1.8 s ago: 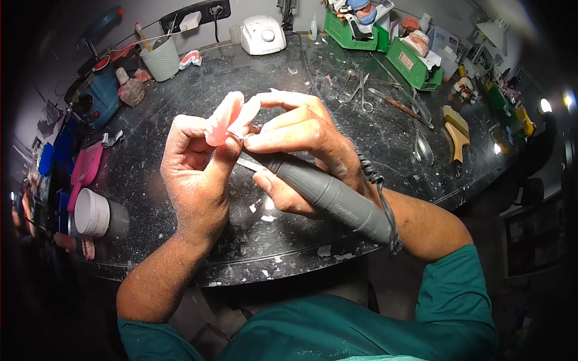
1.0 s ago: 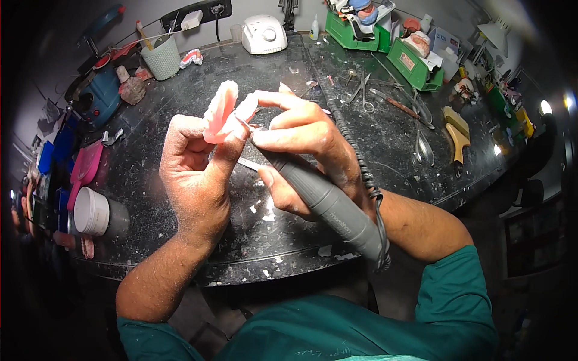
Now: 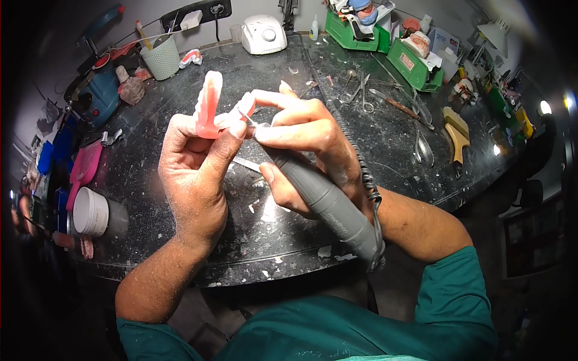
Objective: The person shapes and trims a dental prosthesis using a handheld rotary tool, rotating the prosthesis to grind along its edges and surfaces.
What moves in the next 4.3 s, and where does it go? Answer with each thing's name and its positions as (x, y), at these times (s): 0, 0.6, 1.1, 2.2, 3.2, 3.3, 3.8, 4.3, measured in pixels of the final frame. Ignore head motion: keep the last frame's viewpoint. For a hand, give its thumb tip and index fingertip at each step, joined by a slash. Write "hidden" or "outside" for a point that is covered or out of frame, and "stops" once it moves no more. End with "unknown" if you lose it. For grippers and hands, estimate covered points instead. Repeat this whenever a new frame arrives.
pink denture: (219, 114) (221, 114) (222, 116) (224, 117) (224, 118) (224, 118) (224, 122) (229, 144)
gray rotary handpiece: (322, 198) (329, 189) (332, 187) (331, 185) (331, 184) (331, 187) (328, 185) (338, 193)
left hand: (230, 130)/(215, 128) (232, 128)/(215, 127) (229, 129)/(215, 125) (232, 133)/(216, 124) (232, 130)/(217, 123) (230, 130)/(218, 121) (230, 132)/(216, 117) (234, 160)/(211, 111)
right hand: (264, 177)/(257, 144) (274, 158)/(271, 125) (274, 163)/(268, 130) (274, 161)/(269, 132) (273, 162)/(267, 136) (272, 164)/(266, 137) (270, 165)/(264, 132) (269, 171)/(274, 149)

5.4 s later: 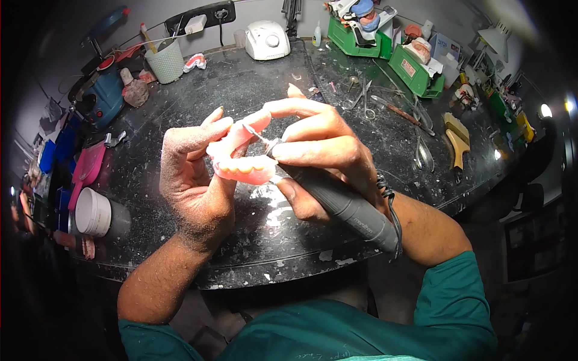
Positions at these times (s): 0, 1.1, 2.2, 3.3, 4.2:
left hand: (241, 165)/(212, 121) (242, 168)/(212, 122) (241, 153)/(223, 127) (245, 154)/(226, 127) (251, 164)/(219, 128)

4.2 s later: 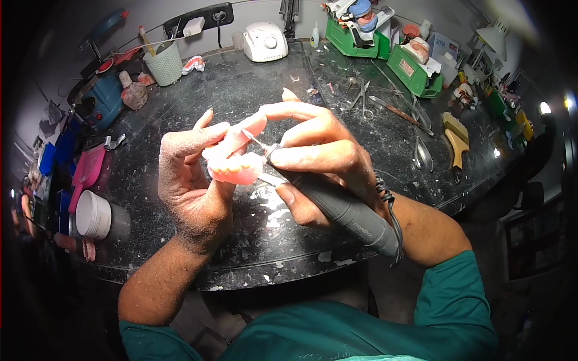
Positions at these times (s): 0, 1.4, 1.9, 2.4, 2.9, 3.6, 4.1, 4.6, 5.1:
pink denture: (234, 152) (226, 134) (228, 134) (226, 131) (222, 124) stops
gray rotary handpiece: (337, 204) (334, 198) (333, 200) (330, 199) (334, 192) (336, 191) stops
left hand: (249, 166)/(217, 130) (237, 145)/(214, 134) (240, 147)/(219, 135) (238, 147)/(220, 133) (233, 136)/(214, 124) stops
right hand: (275, 186)/(284, 158) (275, 173)/(275, 146) (272, 177)/(270, 153) (273, 176)/(272, 150) (278, 171)/(275, 141) (280, 169)/(276, 139) (282, 168)/(281, 138) stops

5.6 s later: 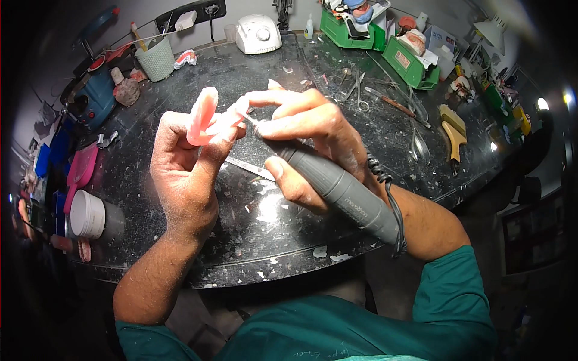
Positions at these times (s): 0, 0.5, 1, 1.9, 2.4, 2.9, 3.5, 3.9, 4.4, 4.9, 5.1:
gray rotary handpiece: (332, 183) (330, 184) (330, 182) (327, 182) (324, 188) (323, 189) (321, 194) (319, 195) (314, 200) (317, 193) (320, 197)
left hand: (223, 131)/(207, 124) (223, 134)/(206, 125) (221, 130)/(205, 125) (222, 129)/(206, 128) (224, 130)/(205, 130) (226, 135)/(214, 136) (229, 132)/(212, 136) (230, 131)/(215, 133) (231, 132)/(214, 134) (230, 129)/(212, 130) (228, 131)/(213, 122)
right hand: (276, 158)/(270, 126) (273, 163)/(266, 132) (269, 162)/(267, 129) (268, 161)/(265, 129) (265, 168)/(259, 138) (264, 166)/(257, 131) (260, 176)/(250, 139) (261, 174)/(254, 139) (262, 175)/(247, 147) (261, 169)/(250, 139) (259, 177)/(249, 153)

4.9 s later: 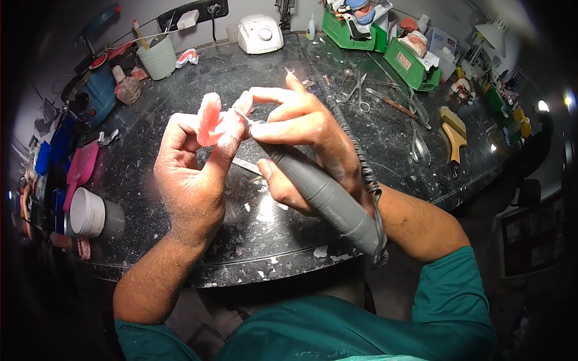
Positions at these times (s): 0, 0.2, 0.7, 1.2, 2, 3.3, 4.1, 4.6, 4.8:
pink denture: (219, 121) (218, 126) (216, 132) (222, 147) (224, 150) (217, 132) stops
gray rotary handpiece: (320, 193) (322, 197) (320, 203) (323, 205) (323, 205) (316, 204) (320, 197) stops
left hand: (232, 128)/(215, 129) (231, 130)/(216, 121) (230, 135)/(213, 115) (231, 140)/(209, 118) (232, 145)/(209, 123) (234, 135)/(211, 129) stops
right hand: (264, 168)/(253, 138) (262, 177)/(252, 152) (256, 180)/(250, 161) (264, 177)/(260, 159) (257, 188)/(249, 165) (259, 176)/(251, 154) (263, 166)/(258, 144) (262, 170)/(257, 142) (265, 172)/(254, 144)

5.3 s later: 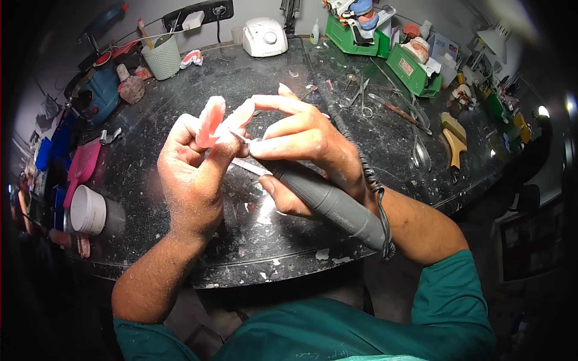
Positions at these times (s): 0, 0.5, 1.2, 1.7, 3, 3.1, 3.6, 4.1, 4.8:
pink denture: (219, 124) (218, 121) (217, 122) (218, 122) (223, 126) (224, 127) (224, 127) (221, 126) (252, 125)
gray rotary handpiece: (322, 197) (330, 193) (332, 193) (337, 189) (333, 193) (332, 193) (331, 193) (330, 193) (343, 155)
left hand: (234, 132)/(219, 131) (231, 130)/(224, 110) (229, 131)/(221, 100) (229, 131)/(221, 102) (236, 135)/(221, 131) (238, 136)/(221, 130) (239, 135)/(220, 132) (235, 133)/(220, 130) (256, 131)/(239, 106)
right hand: (270, 170)/(264, 143) (272, 167)/(269, 137) (275, 165)/(272, 137) (278, 164)/(277, 135) (276, 165)/(273, 138) (275, 165)/(273, 138) (274, 165)/(274, 138) (275, 166)/(270, 139) (278, 130)/(290, 89)

